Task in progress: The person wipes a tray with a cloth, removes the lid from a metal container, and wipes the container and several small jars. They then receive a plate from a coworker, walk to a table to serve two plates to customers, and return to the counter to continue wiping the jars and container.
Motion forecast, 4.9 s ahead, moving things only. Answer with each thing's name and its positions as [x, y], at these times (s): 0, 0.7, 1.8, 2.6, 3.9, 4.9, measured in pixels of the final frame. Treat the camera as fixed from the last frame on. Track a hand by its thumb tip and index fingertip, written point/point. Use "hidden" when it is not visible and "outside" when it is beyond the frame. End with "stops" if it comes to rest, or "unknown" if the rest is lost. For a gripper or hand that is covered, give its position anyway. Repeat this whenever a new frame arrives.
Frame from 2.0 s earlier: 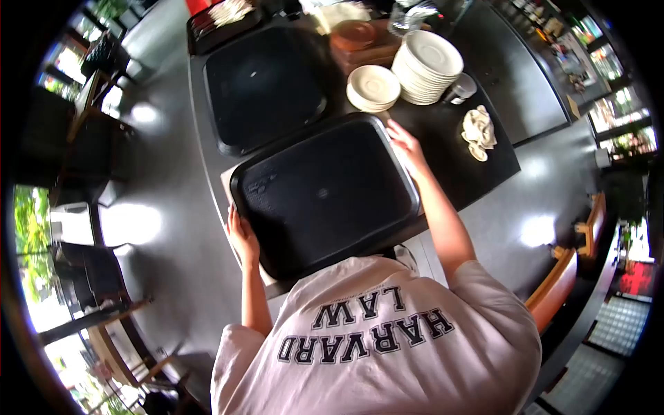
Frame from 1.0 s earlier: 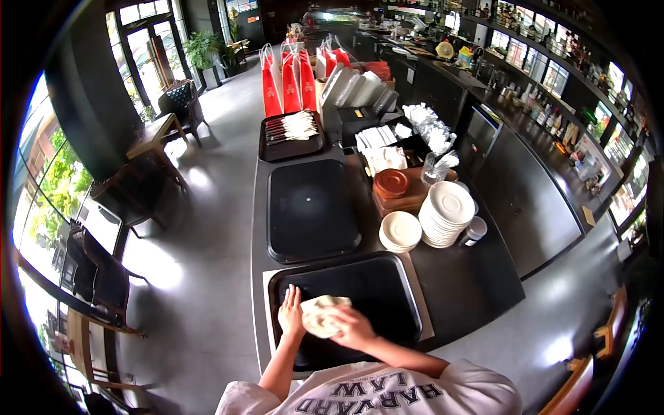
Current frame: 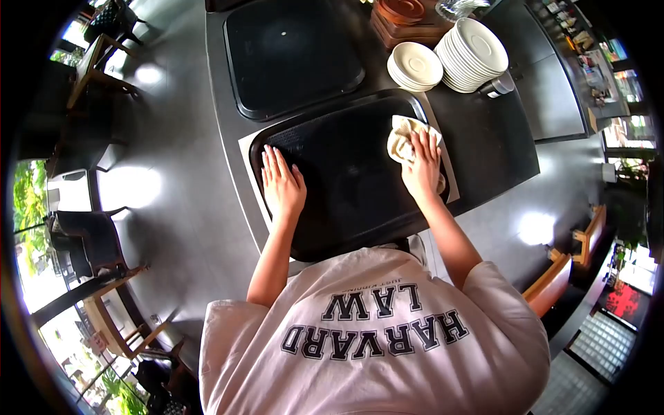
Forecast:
beige cloth: [411, 141] [367, 166] [258, 158] [409, 177] [298, 148] [441, 187]
left hand: [295, 166]/[275, 148] [264, 180]/[246, 166] [255, 182]/[253, 172] [257, 182]/[252, 167] [255, 183]/[251, 167] [261, 178]/[251, 165]
right hand: [406, 161]/[415, 133] [377, 178]/[368, 166] [265, 170]/[258, 154] [409, 198]/[403, 175] [297, 170]/[289, 152] [447, 203]/[442, 198]

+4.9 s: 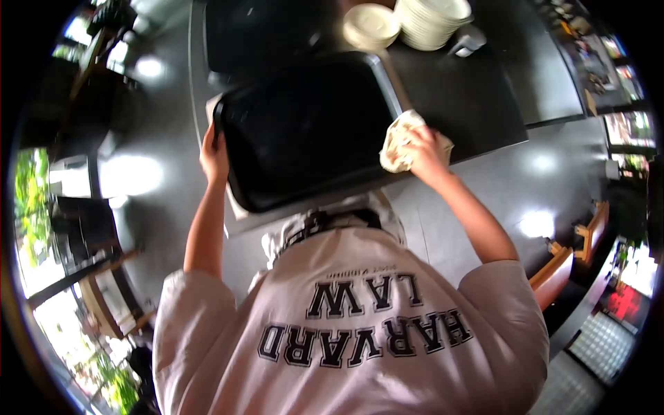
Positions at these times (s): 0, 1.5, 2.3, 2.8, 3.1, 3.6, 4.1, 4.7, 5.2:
beige cloth: [408, 143] [459, 95] stops
left hand: [221, 133]/[214, 123] [455, 117]/[464, 104] [590, 263]/[627, 252] [572, 54]/[564, 27] [460, 57]/[464, 37] [419, 49]/[429, 36] [491, 36]/[472, 23] [549, 2]/[548, 9] [560, 7]/[537, 0]

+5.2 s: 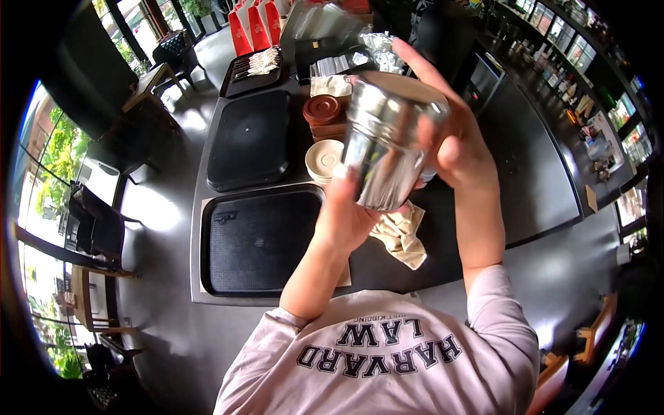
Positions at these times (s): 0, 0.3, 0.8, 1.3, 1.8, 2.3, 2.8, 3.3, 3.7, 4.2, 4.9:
steel shaker with mesh lid: [391, 140] [387, 165] [372, 193] [368, 203] [393, 256] [393, 259] [383, 266] [385, 287] [378, 302] [368, 314] [378, 294]
left hand: [337, 166]/[392, 139] [409, 200]/[363, 141] [405, 218]/[364, 166] [387, 224]/[360, 182] [396, 254]/[382, 232] [396, 255]/[382, 238] [374, 298]/[379, 244] [388, 322]/[383, 272] [391, 312]/[384, 276] [381, 312]/[380, 294] [363, 266]/[390, 266]
right hand: [446, 150]/[394, 57] [404, 180]/[442, 86] [403, 217]/[428, 102] [389, 232]/[445, 144] [415, 307]/[469, 212] [400, 307]/[468, 218] [380, 312]/[408, 217] [375, 327]/[393, 236] [371, 343]/[353, 278] [365, 327]/[363, 320] [386, 303]/[380, 293]

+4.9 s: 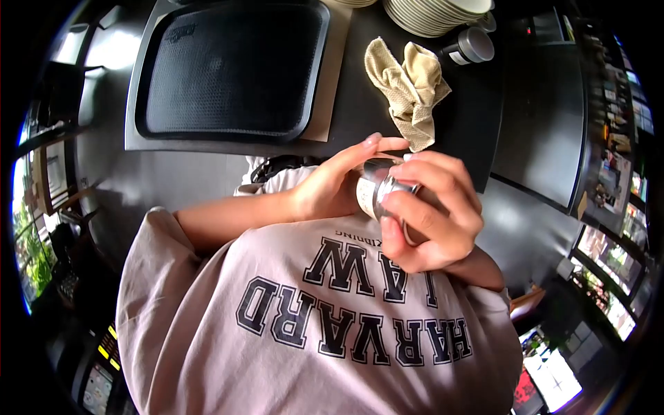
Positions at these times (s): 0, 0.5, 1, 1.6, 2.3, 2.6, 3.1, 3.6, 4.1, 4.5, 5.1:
steel shaker with mesh lid: [389, 197] [367, 215] [372, 215] [428, 97] [551, 91] [573, 121] [354, 222] [339, 194] [355, 190] [352, 193] [365, 194]
left hand: [370, 130]/[405, 144] [379, 171]/[393, 189] [382, 173]/[397, 189] [390, 80]/[430, 91] outside [509, 5]/outside [326, 279]/[457, 214] [329, 221]/[390, 218] [359, 206]/[391, 199] [357, 216]/[385, 209] [363, 218]/[393, 209]
right hand: [395, 216]/[394, 197] [365, 245]/[361, 236] [371, 250]/[366, 238] [534, 187]/[556, 13] [600, 145]/[491, 8] [622, 189]/[520, 17] [384, 281]/[318, 161] [342, 220]/[307, 167] [346, 193]/[329, 154] [341, 196]/[328, 164] [373, 212]/[349, 129]

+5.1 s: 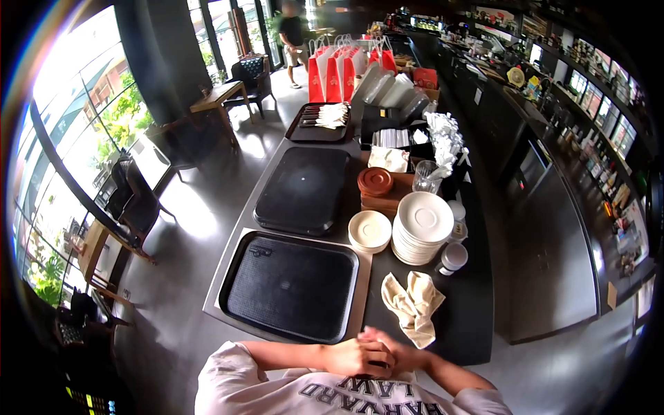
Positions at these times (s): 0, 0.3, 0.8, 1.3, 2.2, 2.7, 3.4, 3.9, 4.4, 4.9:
steel shaker with mesh lid: [371, 366] [370, 369] [366, 380] [351, 400] [331, 403] [335, 399] [317, 404] [382, 394] [456, 396] [482, 368]
left hand: [370, 378]/[387, 372] [367, 383]/[377, 381] [364, 392]/[380, 392] [343, 412]/outside outside [321, 412]/outside outside [378, 411]/[397, 405] [461, 400]/[477, 397] [485, 381]/[501, 375]
right hand: [377, 376]/[364, 334] [394, 327]/[356, 339] [369, 349]/[355, 354] [360, 370]/[346, 372] [341, 373]/[327, 376] [340, 372]/[330, 369] outside/[311, 382] [371, 409]/[362, 395] [448, 399]/[437, 388] [462, 373]/[455, 360]

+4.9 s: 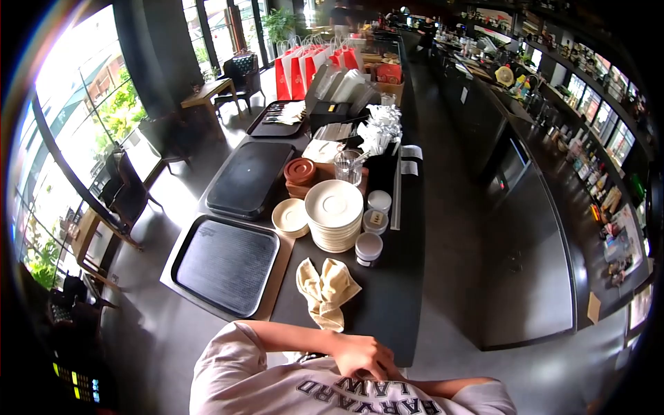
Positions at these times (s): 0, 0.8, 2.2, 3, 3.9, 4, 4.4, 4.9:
steel shaker with mesh lid: [371, 368] [361, 368] [381, 378] [383, 379] [369, 290] [360, 284] [397, 293] [416, 213]
left hand: [362, 382]/[382, 382] [369, 379]/[379, 369] [385, 391]/[399, 385] [388, 391]/[398, 385] [361, 306]/[359, 273] [337, 293]/[352, 270] [391, 317]/[385, 277] [387, 289]/[379, 261]
right hand: [356, 370]/[352, 354] [351, 373]/[350, 345] [380, 352]/[374, 360] [383, 354]/[378, 363] [403, 292]/[394, 278] [411, 289]/[406, 271] [394, 307]/[416, 249] [417, 221]/[422, 199]

